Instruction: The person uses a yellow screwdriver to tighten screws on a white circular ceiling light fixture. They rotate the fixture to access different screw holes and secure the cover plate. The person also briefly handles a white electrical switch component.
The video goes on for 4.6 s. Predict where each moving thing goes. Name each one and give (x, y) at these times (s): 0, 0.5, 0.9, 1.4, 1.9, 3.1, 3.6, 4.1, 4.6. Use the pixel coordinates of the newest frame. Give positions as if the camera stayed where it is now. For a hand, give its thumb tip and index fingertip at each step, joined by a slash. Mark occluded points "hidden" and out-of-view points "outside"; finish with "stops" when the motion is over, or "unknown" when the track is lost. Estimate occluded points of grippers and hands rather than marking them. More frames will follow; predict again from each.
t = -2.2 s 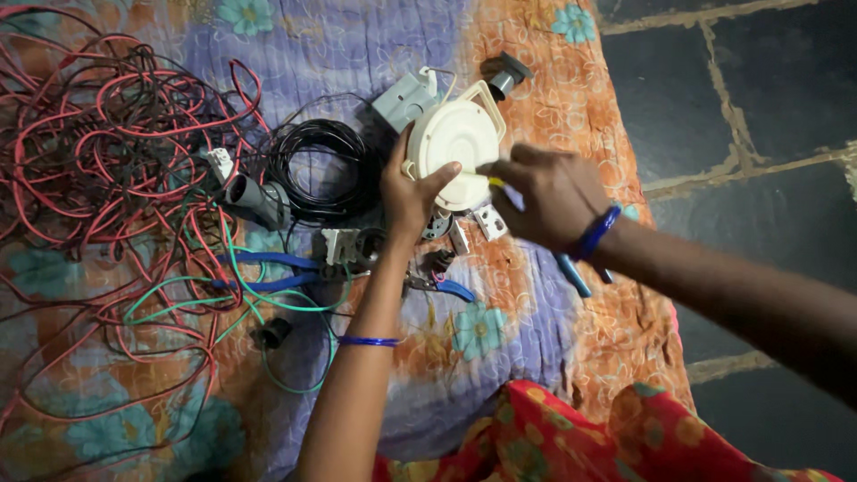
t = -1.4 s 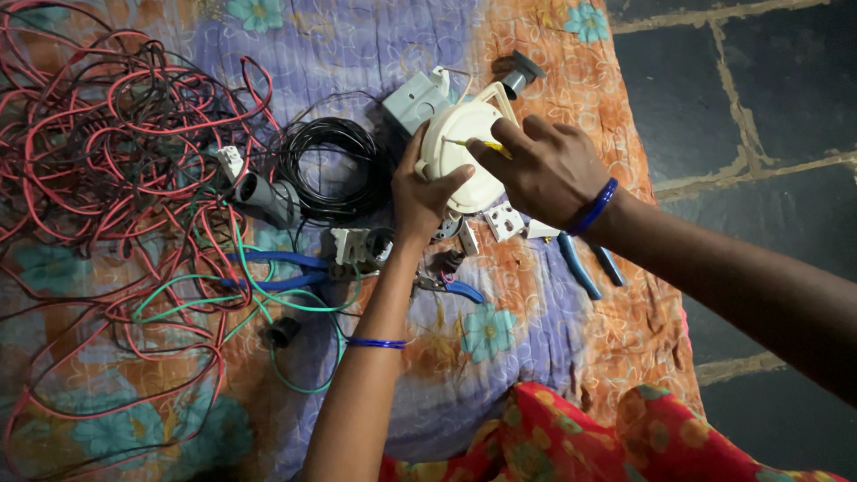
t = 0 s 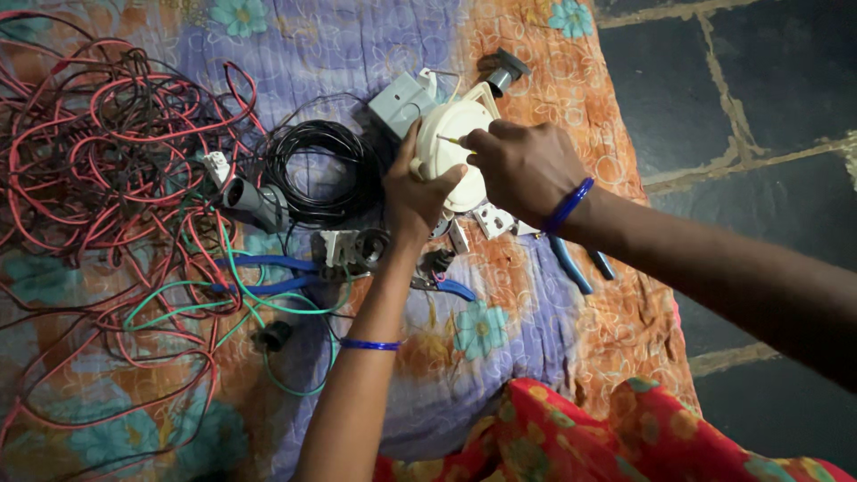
yellow screwdriver: (465, 143) (473, 138) (543, 116) (520, 124) (515, 122) (507, 122) (489, 126) stops
left hand: (464, 169)/(424, 118) (467, 165)/(422, 115) (443, 172)/(410, 124) (444, 176)/(411, 128) (446, 176)/(413, 127) stops
right hand: (476, 154)/(465, 141) (481, 137)/(480, 138) (548, 121)/(535, 114) (535, 129)/(507, 120) (522, 136)/(500, 122) (500, 130)/(504, 115) (498, 132)/(499, 120) (508, 127)/(512, 127) (495, 122)/(504, 118)

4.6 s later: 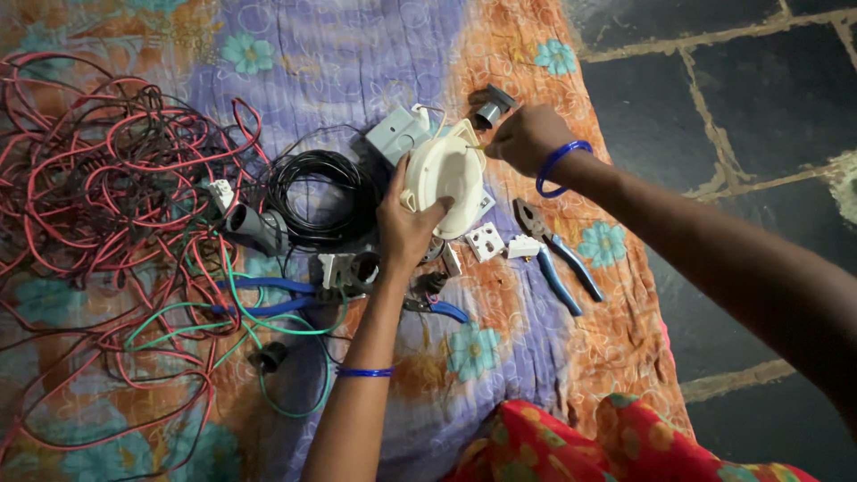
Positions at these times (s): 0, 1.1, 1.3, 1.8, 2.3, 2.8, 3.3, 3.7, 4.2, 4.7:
round white plastic reel with handle: (446, 185) (475, 213) (480, 232) (514, 262) (545, 271) (483, 243) (452, 230) stops
yellow screwdriver: (485, 149) (512, 153) (519, 166) (558, 182) (627, 204) (596, 204) (542, 220) (514, 201) (508, 204) (498, 207)
white electrical plug: (420, 116) (402, 92) (368, 129) (383, 134) (415, 164) (381, 201) (345, 208) stops
left hand: (449, 201)/(412, 153) (434, 217)/(434, 190) (477, 238)/(454, 195) (519, 275)/(485, 212) (545, 272)/(515, 220) (470, 239)/(449, 209) (446, 220)/(429, 213) (444, 221)/(430, 212) (447, 222)/(435, 214) (452, 225)/(436, 215)
right hand: (490, 151)/(498, 146) (503, 205)/(503, 185) (509, 226)/(488, 182) (555, 257)/(529, 201) (598, 274)/(566, 196) (570, 233)/(577, 192) (536, 226)/(532, 215) (536, 209)/(519, 204) (527, 207)/(517, 203) (522, 202)/(513, 202)

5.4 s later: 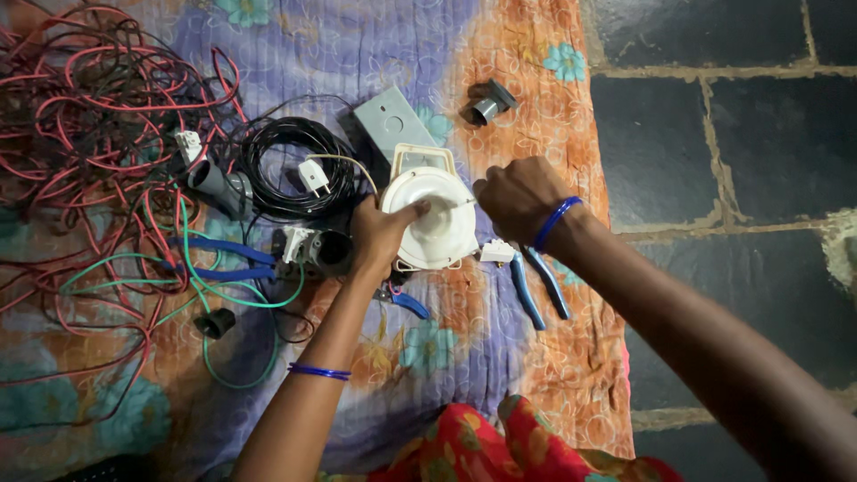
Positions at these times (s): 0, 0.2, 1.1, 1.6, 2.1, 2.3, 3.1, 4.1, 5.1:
round white plastic reel with handle: (430, 217) (437, 218) (431, 213) (438, 216) (440, 215) (440, 216) (443, 218) (446, 205) (451, 210)
yellow screwdriver: (473, 202) (478, 209) (494, 272) (480, 267) (477, 268) (475, 267) (475, 269) (490, 263) (473, 274)
white electrical plug: (313, 175) (325, 169) (326, 171) (326, 171) (326, 171) (326, 171) (334, 174) (319, 192) (328, 193)
left hand: (426, 206)/(410, 196) (439, 206)/(415, 195) (430, 202)/(417, 190) (438, 204)/(414, 193) (441, 205)/(417, 191) (441, 205)/(418, 191) (449, 208)/(424, 187) (440, 216)/(432, 206) (451, 221)/(437, 209)
right hand: (499, 201)/(502, 200) (504, 212)/(510, 211) (502, 279)/(493, 268) (495, 278)/(484, 267) (498, 279)/(478, 266) (494, 279)/(481, 270) (479, 272)/(479, 266) (502, 268)/(500, 257) (479, 283)/(475, 271)

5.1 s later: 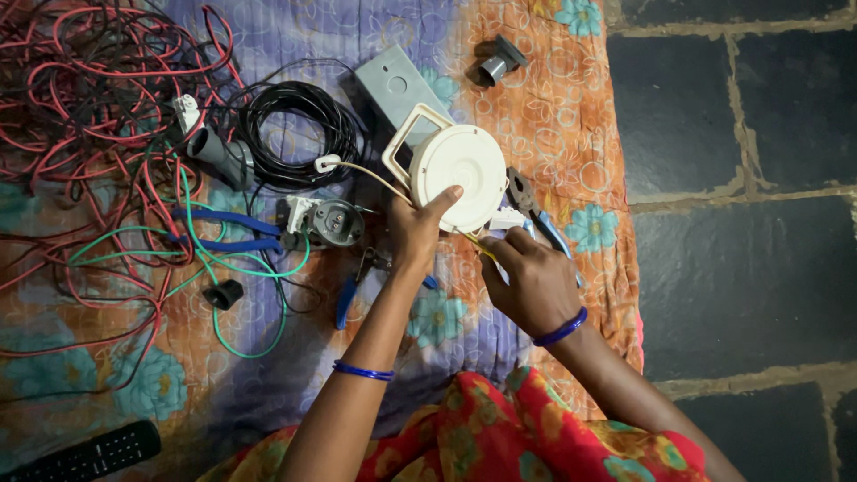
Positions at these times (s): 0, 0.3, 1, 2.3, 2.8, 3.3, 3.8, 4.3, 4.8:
round white plastic reel with handle: (458, 178) (458, 178) (463, 178) (503, 161) (476, 129) (421, 132) (462, 189) stops
yellow screwdriver: (481, 248) (479, 247) (467, 236) hidden (511, 175) (508, 163) (502, 143) (519, 164) (514, 164)
white electrical plug: (327, 163) (327, 163) (327, 163) hidden (195, 171) (353, 158) (414, 180) (459, 199) (451, 199)
left hand: (458, 191)/(442, 177) (459, 191)/(442, 178) (461, 189)/(438, 169) (311, 149)/(357, 133) (229, 157)/(274, 120) (377, 185)/(398, 173) (415, 206)/(411, 198) (458, 230)/(454, 183) (460, 231)/(455, 185)
right hand: (487, 257)/(484, 245) (485, 257)/(483, 245) (478, 254)/(477, 250) (532, 167)/(518, 172) (507, 134)/(500, 150) (452, 120)/(458, 140) (473, 196)/(474, 144) (484, 202)/(475, 163) (477, 201)/(477, 169)

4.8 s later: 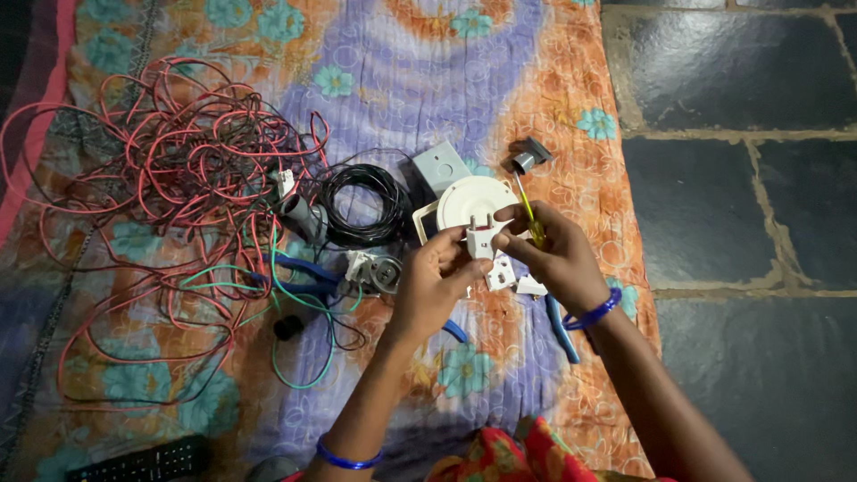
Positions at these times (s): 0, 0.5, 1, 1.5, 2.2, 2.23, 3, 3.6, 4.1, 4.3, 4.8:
yellow screwdriver: (529, 213) (490, 289) (524, 278) (520, 293) (506, 287) (506, 287) (489, 279) (498, 283) (500, 285) (501, 284) (507, 283)
white electrical plug: (482, 241) (494, 251) (469, 259) (471, 263) (472, 265) (472, 267) (460, 263) (458, 249) (465, 263) stops
left hand: (488, 264)/(485, 231) (460, 265)/(479, 245) (474, 281)/(465, 233) (477, 281)/(469, 239) (476, 284)/(475, 243) (476, 284)/(475, 243) (467, 282)/(465, 242) (461, 246)/(457, 222) (454, 238)/(477, 239) (454, 239)/(483, 238) (456, 237)/(483, 230)
right hand: (501, 239)/(502, 219) (487, 304)/(485, 284) (541, 303)/(528, 268) (527, 308)/(516, 282) (517, 303)/(515, 289) (517, 303)/(515, 289) (513, 310)/(502, 287) (496, 295)/(502, 284) (500, 299)/(503, 291) (513, 298)/(512, 288) (520, 303)/(511, 282)

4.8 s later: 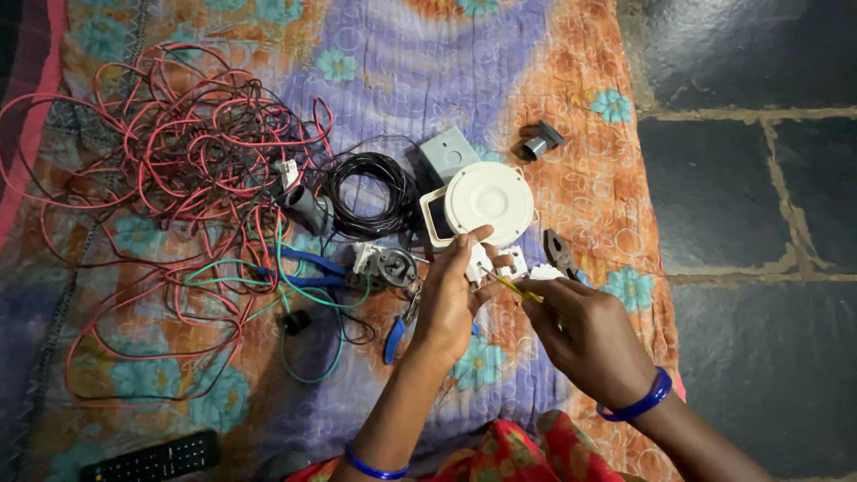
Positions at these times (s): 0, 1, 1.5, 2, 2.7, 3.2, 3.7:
yellow screwdriver: (516, 288) (500, 283) (495, 280) (499, 277) (499, 276) (510, 284) (498, 274)

